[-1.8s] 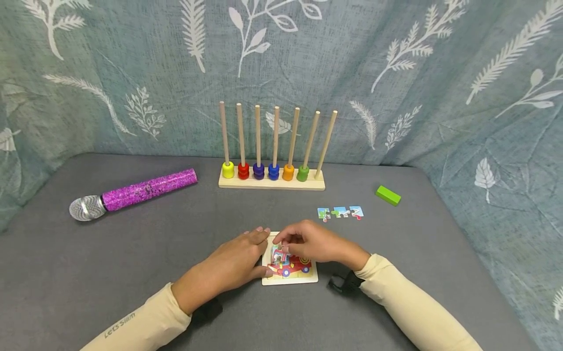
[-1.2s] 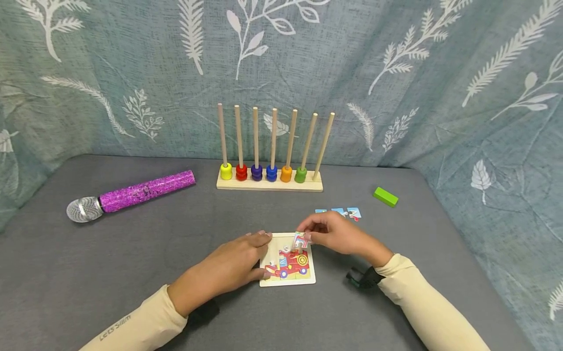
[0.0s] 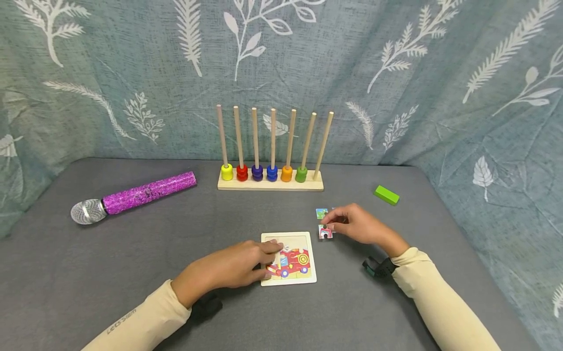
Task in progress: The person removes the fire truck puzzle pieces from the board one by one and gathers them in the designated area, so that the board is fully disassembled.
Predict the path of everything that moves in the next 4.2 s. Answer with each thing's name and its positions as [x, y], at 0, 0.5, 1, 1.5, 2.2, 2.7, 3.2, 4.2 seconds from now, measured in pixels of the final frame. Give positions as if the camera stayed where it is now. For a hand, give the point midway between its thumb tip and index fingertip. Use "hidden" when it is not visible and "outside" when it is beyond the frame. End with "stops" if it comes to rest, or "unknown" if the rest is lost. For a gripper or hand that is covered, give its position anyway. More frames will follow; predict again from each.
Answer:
right hand: [314, 224] [315, 226] [314, 225] [314, 219] [297, 231] [288, 235] [282, 239] [280, 244]

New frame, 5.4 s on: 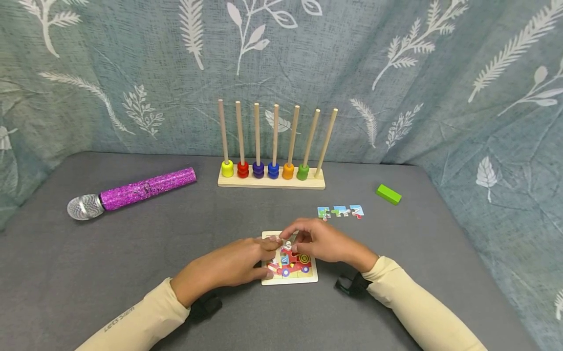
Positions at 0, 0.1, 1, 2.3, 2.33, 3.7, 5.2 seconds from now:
red puzzle piece with blue window: [289, 255] [289, 255] [300, 249] [328, 233] [328, 234] [346, 232] hidden
right hand: [276, 242] [276, 243] [288, 235] [312, 224] [312, 225] [331, 222] [302, 234]

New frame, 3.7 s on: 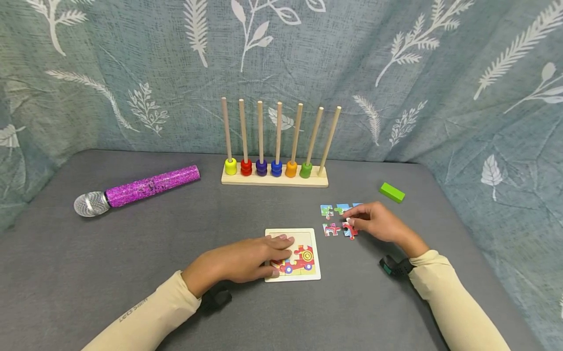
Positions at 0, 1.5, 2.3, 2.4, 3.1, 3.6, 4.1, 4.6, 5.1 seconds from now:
puzzle piece with yellow hose reel: [307, 253] [307, 253] [307, 253] [307, 253] [307, 253] [307, 253] [306, 253] [307, 249] [322, 236]
right hand: [334, 220] [306, 231] [292, 235] [292, 235] [289, 237] [290, 244] [291, 244] [293, 240] [307, 229]

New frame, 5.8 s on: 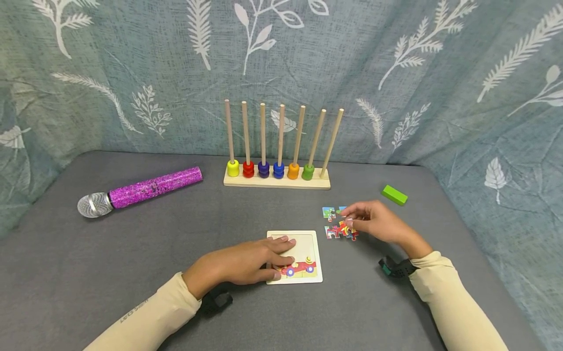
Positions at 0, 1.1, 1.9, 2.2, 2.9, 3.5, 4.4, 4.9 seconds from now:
puzzle piece with yellow hose reel: [347, 228] [367, 227] stops
right hand: [331, 219] [353, 219] [353, 218] [354, 215] [340, 213] [322, 225] [294, 233] [282, 246]

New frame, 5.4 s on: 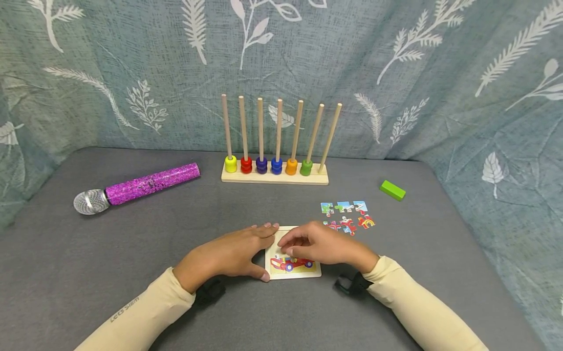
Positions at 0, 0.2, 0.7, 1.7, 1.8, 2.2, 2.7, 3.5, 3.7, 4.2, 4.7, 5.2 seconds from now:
corner puzzle piece with truck bumper: [277, 264] [277, 264] [277, 264] [278, 263] [279, 263] [280, 266] [290, 260] [313, 247] [320, 244] [335, 240] [336, 243] [334, 246]
right hand: [272, 248] [271, 250] [269, 251] [267, 252] [266, 253] [266, 255] [276, 247] [297, 236] [305, 235] [319, 231] stops

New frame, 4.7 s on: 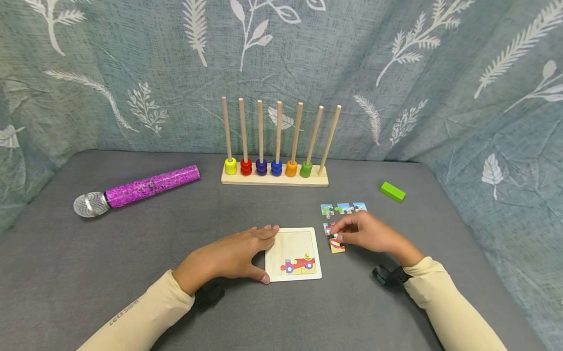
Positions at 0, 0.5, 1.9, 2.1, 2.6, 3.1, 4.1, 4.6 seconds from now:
right hand: [322, 236] [321, 236] [296, 250] [293, 252] [289, 255] [288, 255] [280, 258] [283, 257]

